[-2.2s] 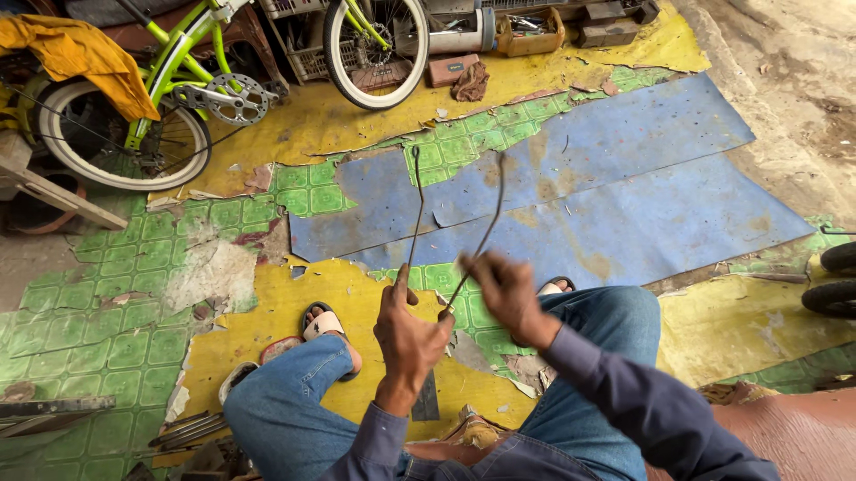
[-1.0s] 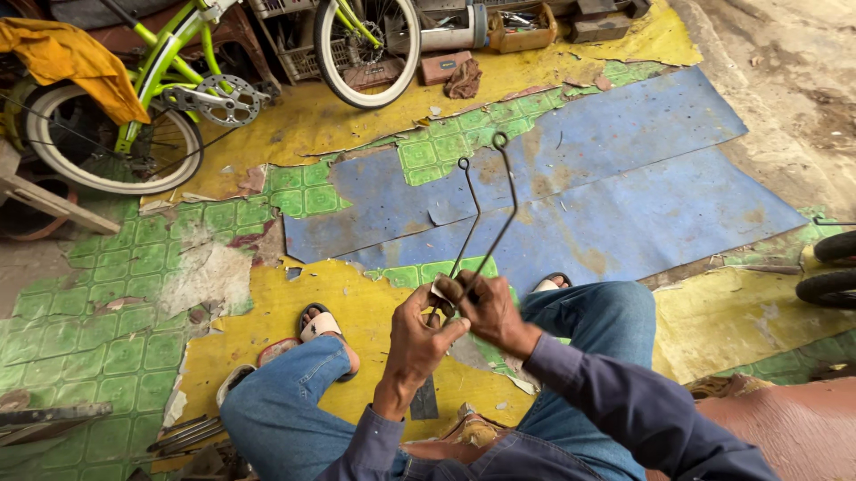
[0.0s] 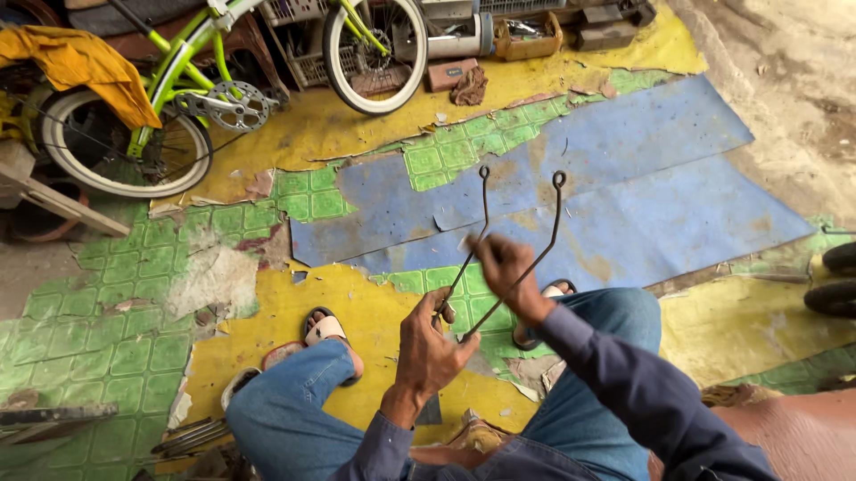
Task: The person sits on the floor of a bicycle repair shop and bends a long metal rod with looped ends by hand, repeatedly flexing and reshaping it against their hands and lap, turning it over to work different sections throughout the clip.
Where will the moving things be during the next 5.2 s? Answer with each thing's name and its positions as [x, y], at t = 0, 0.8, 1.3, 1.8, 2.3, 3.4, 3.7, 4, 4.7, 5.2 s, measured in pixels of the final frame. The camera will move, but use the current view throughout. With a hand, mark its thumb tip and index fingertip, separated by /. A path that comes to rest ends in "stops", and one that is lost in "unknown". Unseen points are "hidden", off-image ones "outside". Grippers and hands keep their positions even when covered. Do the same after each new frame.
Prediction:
U-shaped metal rod with looped ends: [498, 262] [514, 262] [514, 264] [519, 270] [518, 270] [510, 268] [508, 267] [513, 261] [512, 260] [516, 266]
small folded piece of sandpaper: [471, 243] [447, 298] [445, 288] [447, 292] [446, 286] [486, 235] [477, 244] [447, 288] [498, 221] [472, 253]
left hand: [475, 334]/[453, 299] [480, 331]/[456, 310] [473, 329]/[447, 307] [478, 333]/[449, 310] [475, 327]/[448, 305] [472, 334]/[446, 315] [466, 333]/[443, 317] [477, 327]/[454, 306] [472, 328]/[449, 313] [472, 332]/[449, 314]
right hand: [465, 246]/[474, 258] [444, 295]/[458, 279] [448, 276]/[450, 282] [446, 284]/[456, 294] [449, 274]/[456, 283] [476, 228]/[487, 249] [472, 236]/[484, 254] [451, 277]/[462, 292] [499, 213]/[500, 228] [470, 242]/[469, 252]

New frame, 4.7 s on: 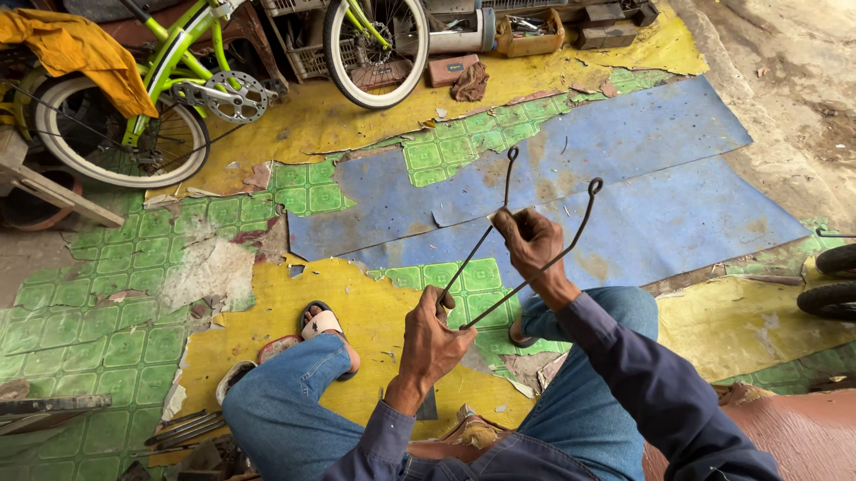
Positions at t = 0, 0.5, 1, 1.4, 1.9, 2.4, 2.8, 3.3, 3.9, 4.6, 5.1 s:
U-shaped metal rod with looped ends: [511, 257] [515, 263] [503, 257] [501, 249] [505, 256] [498, 250] [495, 245] [490, 245] [448, 252] [470, 257] [486, 267]
small folded piece of sandpaper: [498, 218] [471, 249] [471, 241] [452, 273] [456, 274] [462, 259] [452, 280] [458, 277] [458, 276] [465, 236] [474, 213]
left hand: [470, 324]/[447, 309] [470, 328]/[447, 310] [464, 326]/[443, 313] [468, 323]/[449, 311] [471, 323]/[452, 314] [469, 323]/[451, 312] [465, 325]/[457, 315] [463, 324]/[451, 318] [435, 301]/[450, 318] [477, 314]/[471, 313] [466, 325]/[468, 338]
right hand: [499, 210]/[500, 224] [469, 238]/[468, 248] [466, 234]/[469, 243] [450, 265]/[455, 268] [449, 267]/[455, 270] [456, 250]/[457, 264] [448, 269]/[452, 283] [451, 264]/[452, 276] [458, 264]/[464, 275] [466, 233]/[466, 245] [472, 212]/[475, 237]

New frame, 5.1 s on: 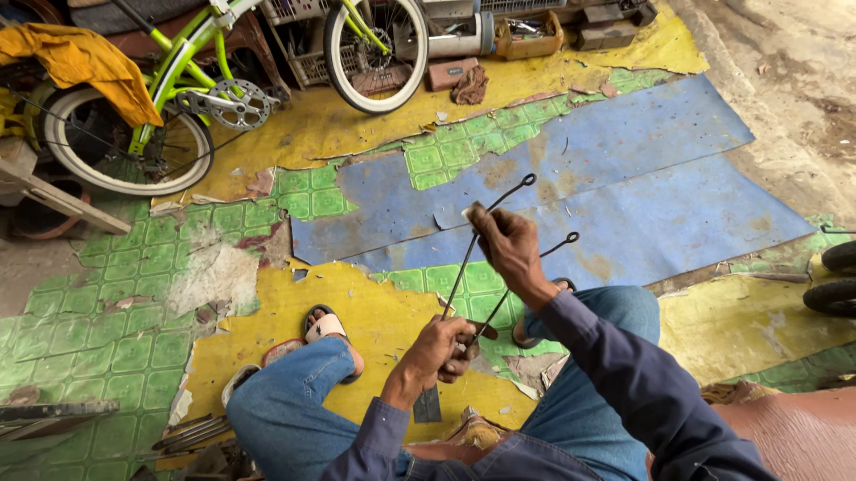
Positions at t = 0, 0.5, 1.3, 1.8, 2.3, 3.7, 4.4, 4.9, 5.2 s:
U-shaped metal rod with looped ends: [487, 267] [476, 265] [461, 246] [465, 236] [471, 240] [449, 240] [441, 247] [470, 245] [467, 243]
small folded piece of sandpaper: [473, 214] [455, 227] [469, 256] [474, 247] [462, 271] [457, 277] [477, 233] [480, 234] [474, 242]
left hand: [467, 326]/[470, 339] [461, 318]/[453, 330] [452, 296]/[468, 301] [445, 278]/[458, 299] [462, 287]/[451, 314] [420, 272]/[449, 301] [406, 267]/[453, 305] [464, 290]/[451, 315] [456, 290]/[445, 319]
right hand: [472, 214]/[475, 238] [453, 234]/[458, 254] [465, 268]/[462, 277] [467, 243]/[478, 261] [456, 255]/[469, 269] [448, 272]/[459, 278] [467, 229]/[473, 244] [468, 225]/[471, 244] [461, 239]/[468, 259]

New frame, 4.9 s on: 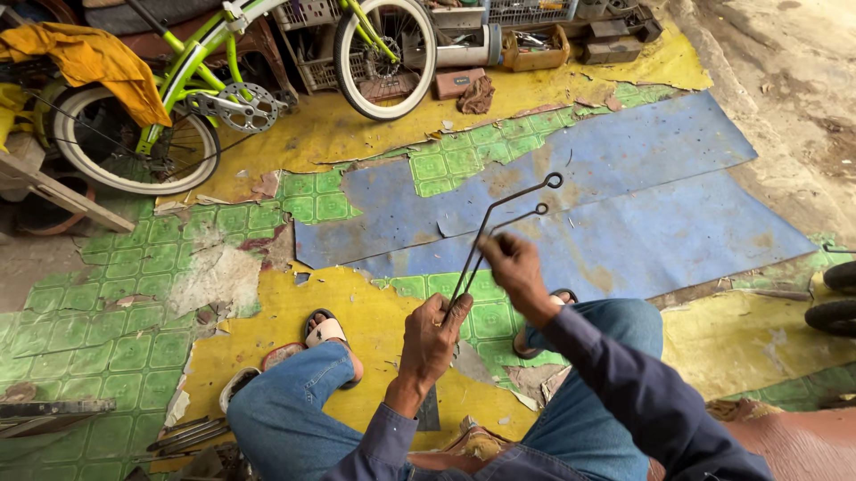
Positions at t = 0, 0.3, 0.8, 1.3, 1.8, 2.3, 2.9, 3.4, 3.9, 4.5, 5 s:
U-shaped metal rod with looped ends: [475, 254] [472, 252] [462, 251] [458, 249] [441, 267] [449, 255] [479, 265] [477, 260] [448, 262] [472, 261] [480, 270]
small folded piece of sandpaper: [486, 243] [479, 251] [473, 258] [476, 250] [482, 235] [488, 227] [487, 235] [479, 244] [493, 227] [506, 224] [489, 229]
left hand: [468, 299]/[454, 324] [461, 299]/[448, 327] [442, 289]/[455, 314] [437, 284]/[456, 314] [408, 280]/[455, 316] [416, 278]/[455, 318] [477, 307]/[459, 324] [471, 306]/[458, 322] [413, 283]/[461, 320] [460, 303]/[455, 296] [487, 326]/[462, 310]
right hand: [473, 234]/[475, 253] [466, 247]/[472, 268] [468, 249]/[468, 265] [469, 241]/[473, 264] [473, 228]/[478, 246] [484, 222]/[490, 247] [479, 222]/[475, 235] [470, 236]/[475, 254] [494, 218]/[491, 239] [505, 215]/[500, 238] [491, 220]/[488, 243]

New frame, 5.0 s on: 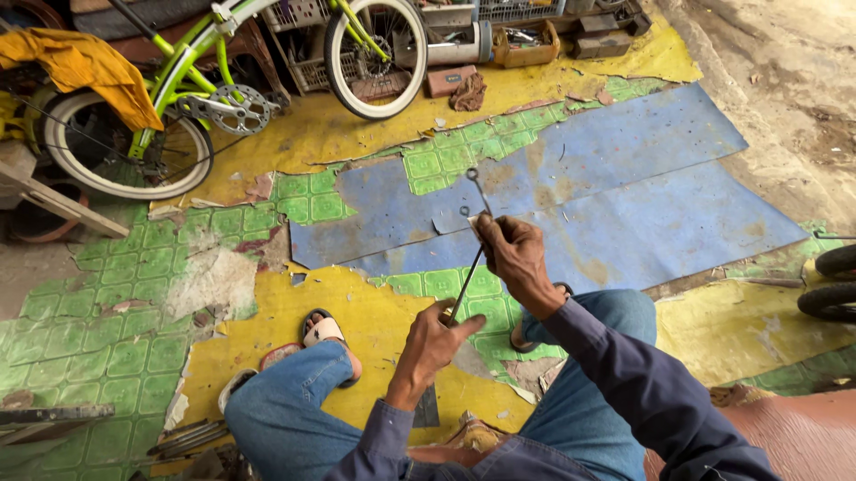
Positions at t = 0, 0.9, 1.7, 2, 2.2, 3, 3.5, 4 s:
U-shaped metal rod with looped ends: [473, 265] [477, 278] [460, 295] [466, 323] [466, 324] [462, 321] [422, 342] [425, 336]
small folded piece of sandpaper: [481, 223] [477, 223] [462, 262] [464, 257] [465, 265] [462, 262] [466, 276] [469, 277]
left hand: [482, 320]/[457, 304] [461, 346]/[476, 333] [467, 306]/[471, 311] [461, 317]/[459, 323] [459, 320]/[457, 328] [461, 322]/[456, 331] [459, 328]/[452, 332] [462, 329]/[455, 333]
right hand: [483, 214]/[481, 237] [478, 227]/[478, 251] [465, 255]/[464, 278] [464, 247]/[457, 267] [464, 256]/[452, 253] [465, 254]/[457, 275] [462, 273]/[459, 283] [476, 274]/[467, 282]

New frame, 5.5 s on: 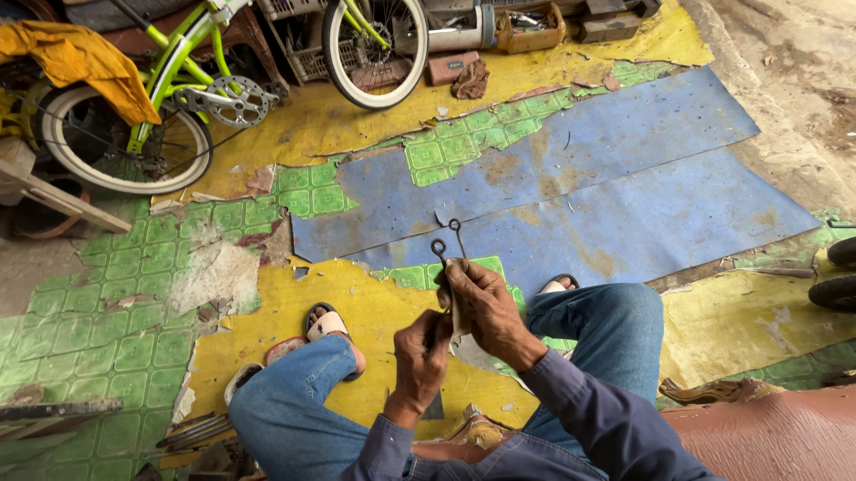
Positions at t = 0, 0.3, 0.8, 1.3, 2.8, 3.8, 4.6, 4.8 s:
U-shaped metal rod with looped ends: [449, 305] [453, 308] [456, 322] [451, 285] [505, 295] [487, 271] [475, 267] [457, 272]
small folded piece of sandpaper: [456, 297] [459, 297] [463, 274] [481, 279] [498, 252] [497, 237] [493, 242] [484, 258]
left hand: [448, 318]/[446, 332] [465, 330]/[443, 313] [454, 328]/[491, 343] [436, 310]/[458, 332] [490, 345]/[443, 303] [468, 326]/[447, 334] [452, 314]/[456, 342] [430, 300]/[462, 336]
right hand: [458, 270]/[442, 281] [461, 266]/[449, 271] [470, 247]/[456, 253] [476, 271]/[490, 277] [494, 240]/[487, 258] [481, 239]/[481, 247] [476, 245]/[475, 251] [485, 248]/[480, 262]

